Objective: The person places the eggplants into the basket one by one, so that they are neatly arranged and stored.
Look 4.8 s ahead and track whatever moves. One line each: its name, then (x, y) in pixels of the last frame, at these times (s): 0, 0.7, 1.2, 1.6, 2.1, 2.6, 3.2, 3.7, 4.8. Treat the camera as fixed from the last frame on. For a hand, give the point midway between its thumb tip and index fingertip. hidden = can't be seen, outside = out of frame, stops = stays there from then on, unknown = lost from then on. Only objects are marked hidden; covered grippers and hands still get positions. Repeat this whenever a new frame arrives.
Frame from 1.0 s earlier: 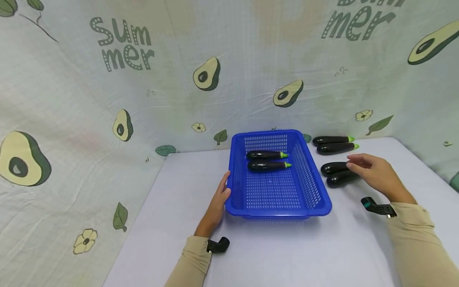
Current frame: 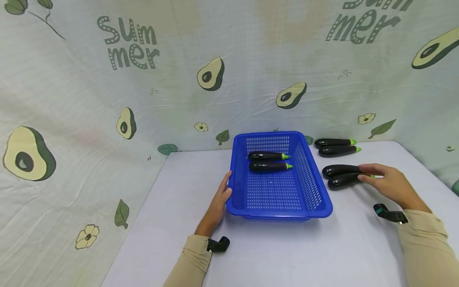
dark purple eggplant with green stem: (346, 181) (346, 181) (346, 181) (347, 181) (346, 181) (348, 182) (349, 176) (350, 169) (342, 161)
right hand: (364, 172) (362, 176) (358, 178) (356, 181) (354, 182) (355, 184) (356, 179) (358, 173) (352, 160)

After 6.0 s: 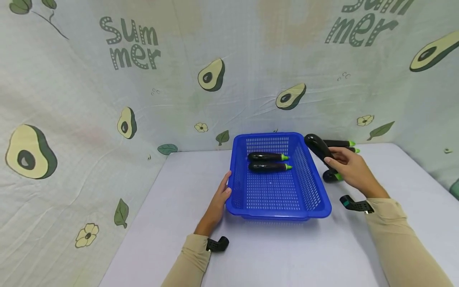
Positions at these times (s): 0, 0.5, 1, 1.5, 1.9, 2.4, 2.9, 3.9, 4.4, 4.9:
dark purple eggplant with green stem: (321, 151) (314, 146) (301, 144) (292, 143) (283, 144) (273, 148) (268, 157) (269, 171) stops
right hand: (332, 154) (324, 148) (312, 145) (303, 144) (293, 145) (282, 150) (276, 158) (277, 172) stops

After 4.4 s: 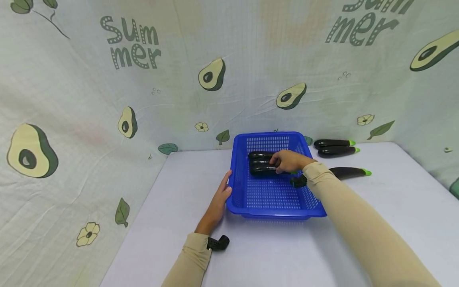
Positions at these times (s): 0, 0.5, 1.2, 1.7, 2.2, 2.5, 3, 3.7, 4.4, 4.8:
right hand: (276, 169) (277, 170) (276, 172) (276, 172) (277, 165) (276, 162) (286, 149) (320, 149) (336, 158) (348, 161)

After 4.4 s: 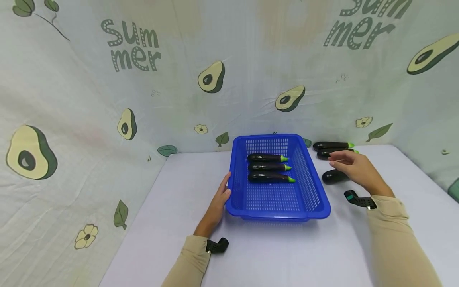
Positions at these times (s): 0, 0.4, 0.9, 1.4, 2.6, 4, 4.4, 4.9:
dark purple eggplant with green stem: (339, 175) (339, 175) (339, 175) (339, 175) (342, 175) (342, 164) (343, 162) (341, 160)
right hand: (335, 160) (347, 163) (353, 166) (351, 171) (343, 177) (346, 167) (348, 165) (345, 162)

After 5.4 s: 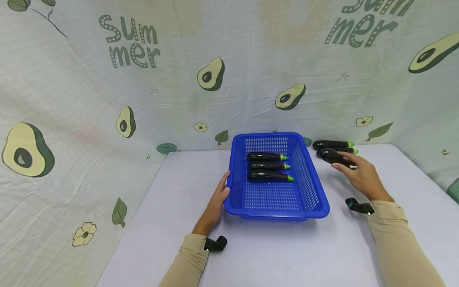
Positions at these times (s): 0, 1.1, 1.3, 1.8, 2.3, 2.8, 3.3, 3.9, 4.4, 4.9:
dark purple eggplant with green stem: (337, 158) (327, 155) (325, 154) (319, 151) (308, 148) (290, 143) (274, 150) (269, 166) (269, 175) (269, 179)
right hand: (342, 159) (332, 155) (330, 155) (325, 152) (316, 150) (298, 145) (281, 153) (274, 168) (273, 175) (274, 180)

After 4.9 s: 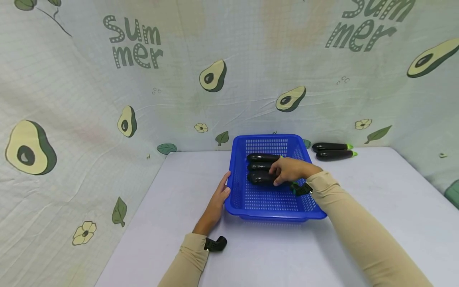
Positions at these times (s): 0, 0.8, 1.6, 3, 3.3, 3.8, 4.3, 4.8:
right hand: (274, 181) (275, 182) (275, 184) (283, 159) (298, 149) (316, 145) (327, 145) (335, 150)

